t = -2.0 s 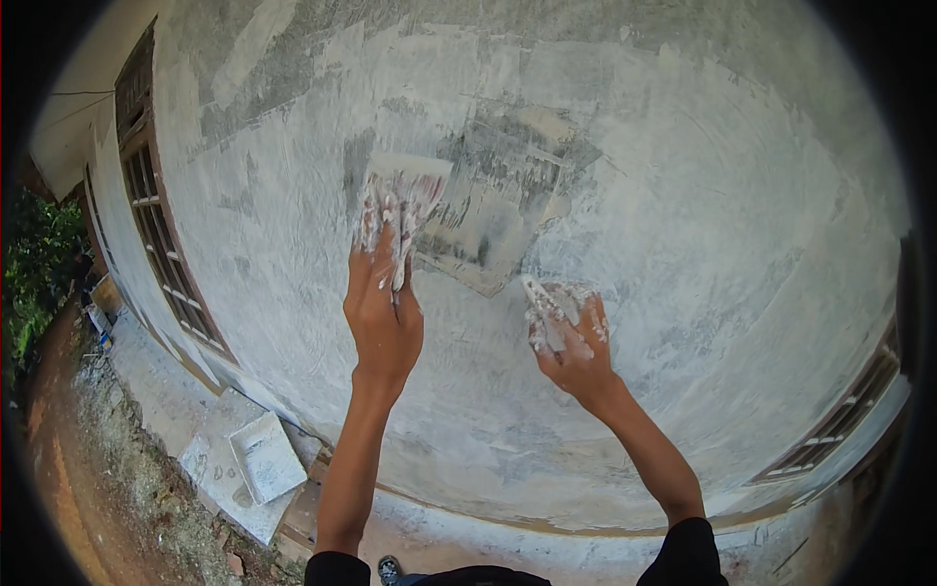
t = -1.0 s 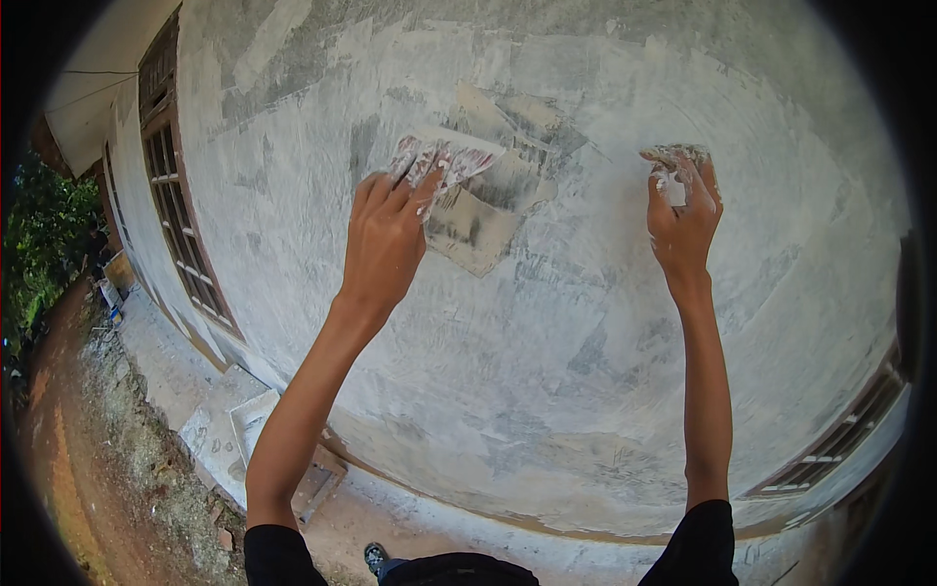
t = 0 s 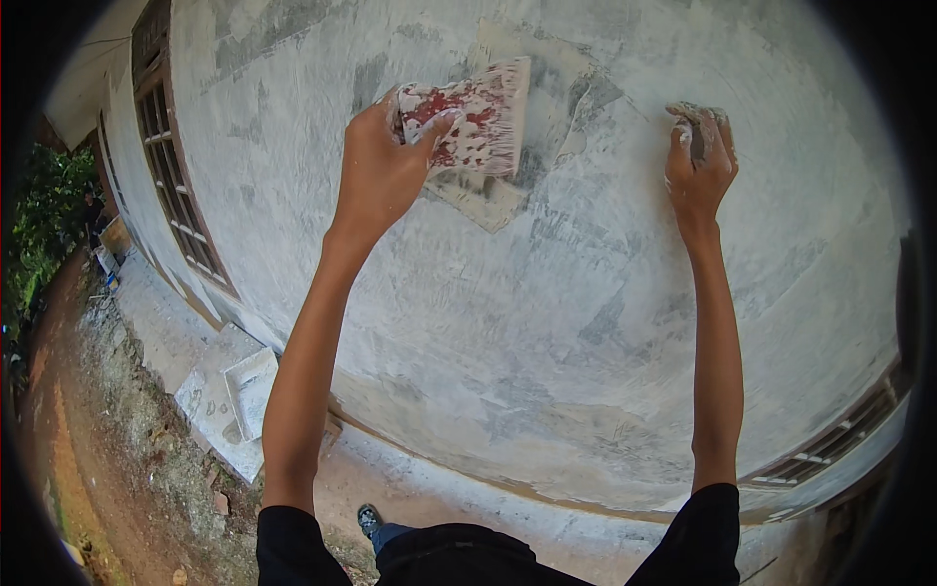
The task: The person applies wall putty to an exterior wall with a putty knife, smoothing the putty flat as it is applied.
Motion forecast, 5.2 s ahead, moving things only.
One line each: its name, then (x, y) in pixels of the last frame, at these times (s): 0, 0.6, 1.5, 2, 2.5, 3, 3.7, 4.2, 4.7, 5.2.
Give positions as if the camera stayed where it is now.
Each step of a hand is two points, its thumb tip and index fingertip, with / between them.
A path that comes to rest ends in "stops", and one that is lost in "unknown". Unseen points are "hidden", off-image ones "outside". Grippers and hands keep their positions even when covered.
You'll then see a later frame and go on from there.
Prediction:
red putty knife smeared with white putty: (474, 117) (509, 131) (489, 158) (466, 143) (418, 225) (463, 137) (446, 198) (491, 114) (418, 228) (505, 154)
left hand: (445, 123)/(441, 106) (490, 138)/(472, 137) (471, 163)/(454, 165) (443, 156)/(435, 164) (402, 227)/(396, 232) (507, 131)/(503, 150) (425, 207)/(419, 217) (464, 129)/(458, 138) (411, 214)/(407, 225) (485, 172)/(476, 179)

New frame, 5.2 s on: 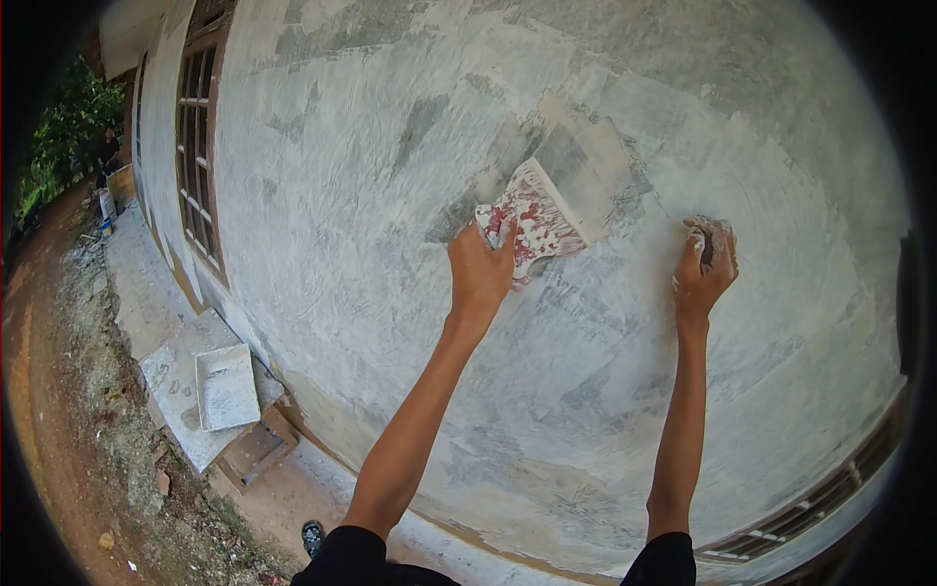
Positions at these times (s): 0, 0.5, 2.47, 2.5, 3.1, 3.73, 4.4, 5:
red putty knife smeared with white putty: (531, 217) (564, 203) (441, 249) (441, 250) (481, 328) (603, 171) (618, 201) (488, 257)
left hand: (509, 229)/(499, 234) (536, 214)/(531, 218) (423, 259)/(421, 263) (422, 262)/(420, 270) (443, 320)/(443, 339) (383, 201)/(380, 166) (401, 225)/(390, 185) (396, 220)/(387, 182)
right hand: (699, 235)/(692, 221) (699, 235)/(693, 220) (615, 321)/(604, 316) (597, 330)/(585, 326) (450, 358)/(484, 348) (572, 215)/(577, 192) (584, 250)/(584, 214) (466, 295)/(465, 267)

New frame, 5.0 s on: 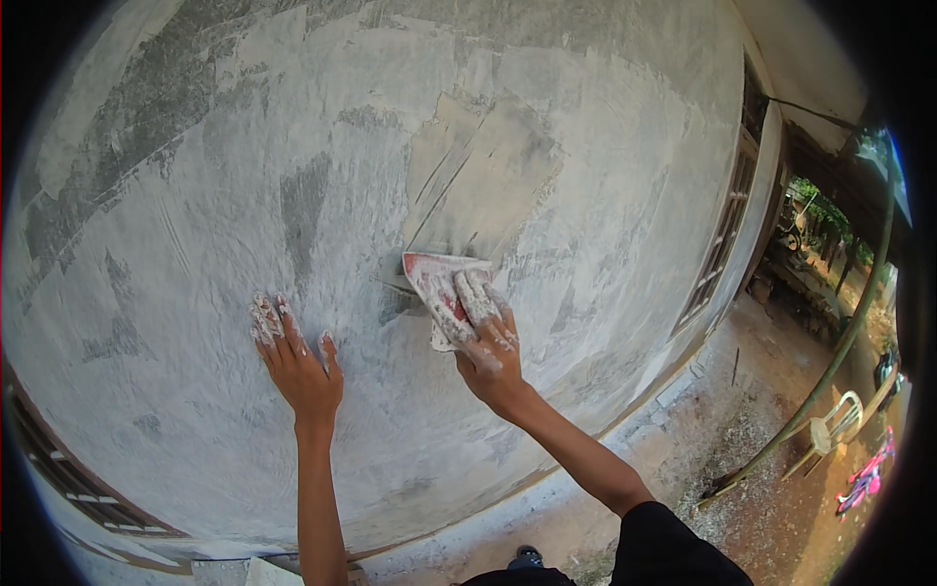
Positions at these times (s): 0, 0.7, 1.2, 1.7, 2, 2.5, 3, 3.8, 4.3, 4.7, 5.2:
red putty knife smeared with white putty: (449, 290) (494, 243) (448, 301) (417, 295) (516, 181) (433, 376) (486, 285) (430, 360) (484, 227) (519, 209) (438, 387)
right hand: (455, 335)/(445, 315) (484, 307)/(475, 286) (463, 339)/(450, 327) (437, 343)/(419, 328) (521, 241)/(507, 218) (460, 406)/(445, 395) (475, 335)/(470, 321) (450, 394)/(437, 379) (477, 286)/(469, 264) (512, 269)/(507, 246) (458, 412)/(440, 400)

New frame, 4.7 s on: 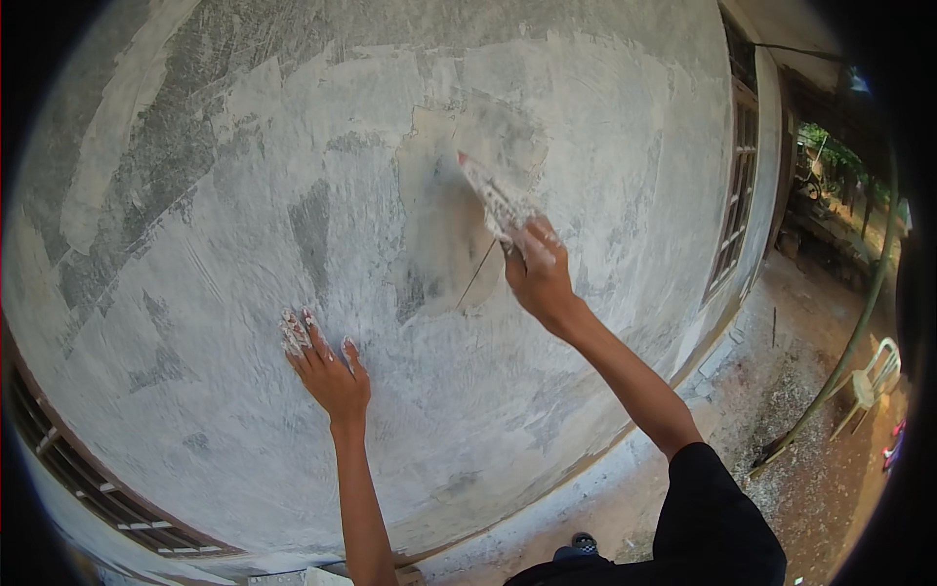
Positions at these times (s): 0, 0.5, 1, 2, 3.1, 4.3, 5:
red putty knife smeared with white putty: (501, 199) (461, 380) (498, 154) (466, 337) (435, 155) (413, 335) (414, 367)
right hand: (506, 257)/(496, 236) (484, 402)/(465, 392) (496, 203)/(490, 184) (491, 370)/(474, 359) (431, 219)/(421, 192) (412, 388)/(401, 369) (430, 398)/(420, 387)

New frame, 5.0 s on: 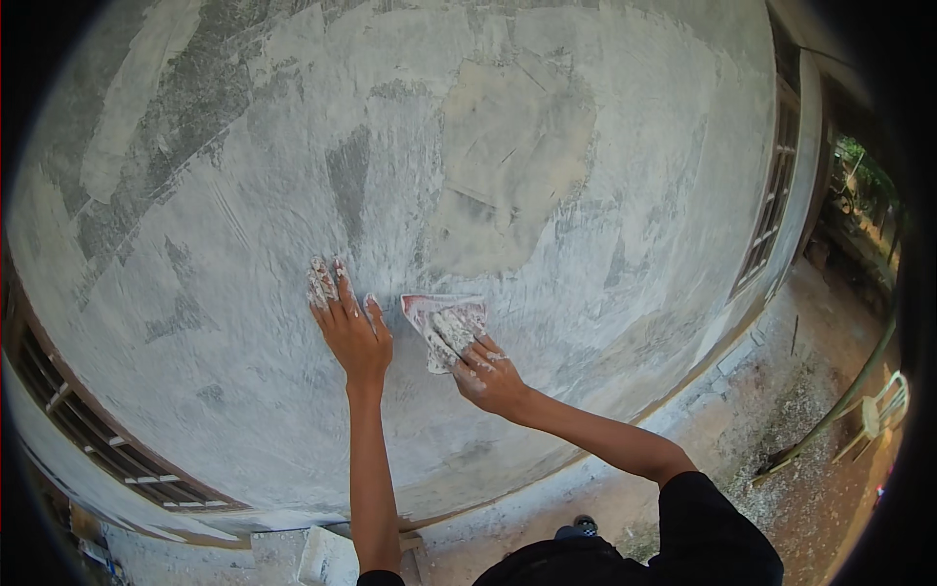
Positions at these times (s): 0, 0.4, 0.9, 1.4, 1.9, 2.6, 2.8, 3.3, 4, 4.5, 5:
red putty knife smeared with white putty: (445, 325) (440, 329) (555, 104) (518, 230) (506, 325) (477, 232) (449, 348) (479, 159) (578, 159) (591, 159) (516, 275)
right hand: (459, 359)/(449, 346) (457, 371)/(446, 358) (549, 157)/(542, 137) (530, 280)/(520, 265) (528, 362)/(515, 354) (488, 290)/(476, 271) (478, 375)/(468, 370) (490, 220)/(476, 204) (590, 209)/(580, 197) (595, 229)/(585, 208) (535, 325)/(519, 314)

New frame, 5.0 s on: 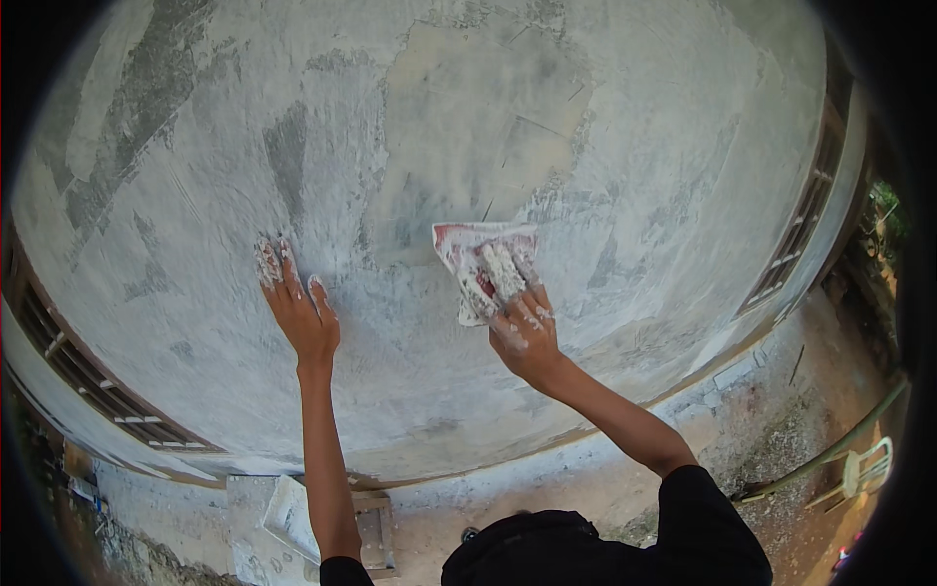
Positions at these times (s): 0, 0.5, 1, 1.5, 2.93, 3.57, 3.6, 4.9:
red putty knife smeared with white putty: (486, 262) (466, 283) (459, 217) (441, 362) (535, 193) (583, 201) (588, 202) (544, 146)
left hand: (314, 277)/(287, 248) (342, 315)/(316, 287) (346, 319)/(322, 292) (353, 323)/(331, 291) (354, 332)/(339, 298) (354, 336)/(341, 302) (354, 336)/(341, 301) (351, 331)/(333, 301)
right hand: (499, 320)/(481, 307) (479, 345)/(466, 335) (471, 292)/(454, 274) (454, 392)/(441, 381) (507, 246)/(510, 225) (563, 238)/(569, 214) (561, 238)/(566, 212) (546, 226)/(526, 206)

